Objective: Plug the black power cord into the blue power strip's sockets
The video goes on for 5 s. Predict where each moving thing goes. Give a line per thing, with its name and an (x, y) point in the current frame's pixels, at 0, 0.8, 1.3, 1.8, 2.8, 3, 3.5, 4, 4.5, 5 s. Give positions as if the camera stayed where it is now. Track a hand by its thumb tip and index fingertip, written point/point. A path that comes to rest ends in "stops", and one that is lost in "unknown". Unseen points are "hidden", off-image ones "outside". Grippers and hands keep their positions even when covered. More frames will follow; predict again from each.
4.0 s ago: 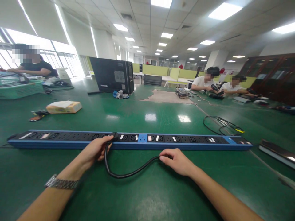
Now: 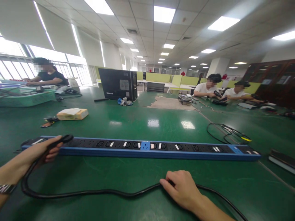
black power cord: (104, 192) (125, 187) (125, 184) (126, 186) (156, 185) (152, 186) (147, 178) (149, 179) (206, 179) (186, 160)
left hand: (59, 131)/(52, 143) (116, 141)/(114, 151) (117, 141)/(113, 151) (117, 141)/(115, 151) (147, 140)/(143, 153) (148, 142)/(144, 155) (148, 146)/(148, 155) (151, 149)/(153, 149) (150, 153)/(152, 145) (146, 154)/(149, 144)
right hand: (162, 179)/(169, 186) (168, 173)/(171, 178) (167, 174)/(170, 181) (167, 176)/(169, 180) (187, 174)/(183, 177) (181, 175)/(176, 178) (148, 190)/(151, 189) (152, 192)/(153, 190) (171, 160)/(170, 163) (190, 168)/(187, 158)

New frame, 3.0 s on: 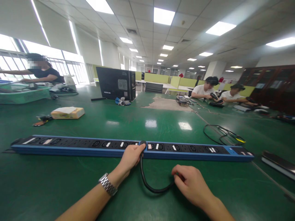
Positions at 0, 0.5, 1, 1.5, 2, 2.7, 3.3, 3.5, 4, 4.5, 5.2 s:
black power cord: (148, 187) (143, 179) (146, 179) (202, 179) (183, 160) (180, 149) (175, 158) (174, 158) (172, 146) (170, 147) (209, 179)
left hand: (146, 142)/(141, 155) (145, 146)/(145, 156) (148, 150)/(150, 149) (147, 153)/(149, 146) (144, 155)/(147, 145) stops
right hand: (177, 176)/(173, 178) (144, 191)/(148, 190) (148, 193)/(149, 191) (168, 161)/(167, 164) (187, 169)/(184, 159) (186, 156)/(183, 148) (181, 172)/(175, 161) (181, 172)/(176, 162) (182, 152)/(174, 142) (178, 157)/(174, 152) (178, 154)/(174, 150)

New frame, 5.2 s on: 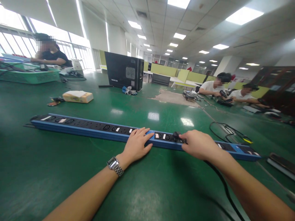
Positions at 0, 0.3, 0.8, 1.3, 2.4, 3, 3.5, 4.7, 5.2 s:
black power cord: (217, 171) (216, 174) (223, 181) (218, 170) (251, 171) (251, 174) (250, 185) (260, 174) (264, 174)
right hand: (187, 145)/(182, 141) (189, 147)/(186, 146) (185, 150)/(182, 148) (188, 141)/(182, 140) (223, 143)/(216, 140) (225, 145)/(219, 140) (224, 155)/(216, 148) (231, 134)/(231, 135) (237, 145)/(235, 147)

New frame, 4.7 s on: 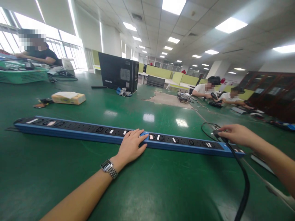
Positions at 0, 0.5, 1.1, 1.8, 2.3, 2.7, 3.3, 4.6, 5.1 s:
black power cord: (243, 168) (247, 169) (247, 173) (256, 174) (263, 175) (259, 176) (261, 174) hidden (269, 175)
right hand: (219, 133)/(219, 134) (225, 143)/(223, 145) (222, 145)/(220, 145) unknown

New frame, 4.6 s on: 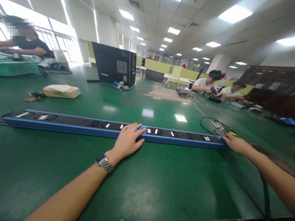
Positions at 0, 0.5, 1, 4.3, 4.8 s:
black power cord: hidden (265, 166) (257, 167) (233, 164) (233, 166)

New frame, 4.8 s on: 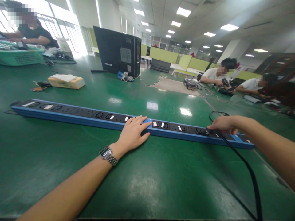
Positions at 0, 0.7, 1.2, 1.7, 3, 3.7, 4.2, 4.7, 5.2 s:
black power cord: (247, 165) (247, 165) (248, 167) (245, 172) (208, 160) (207, 160) (201, 165) (196, 158) (195, 155)
left hand: (148, 133)/(152, 123) (148, 133)/(151, 123) (148, 133)/(151, 123) (148, 132)/(151, 123) (148, 133)/(152, 123) (148, 133)/(152, 123) (148, 133)/(152, 123) (158, 139)/(162, 129) (177, 121)/(184, 134)
right hand: (205, 128)/(216, 132) (205, 128)/(216, 134) (204, 128)/(217, 136) (204, 130)/(213, 137) (175, 120)/(183, 127) (173, 121)/(181, 127) (171, 123)/(178, 129) (184, 117)/(183, 123) (181, 122)/(180, 121)

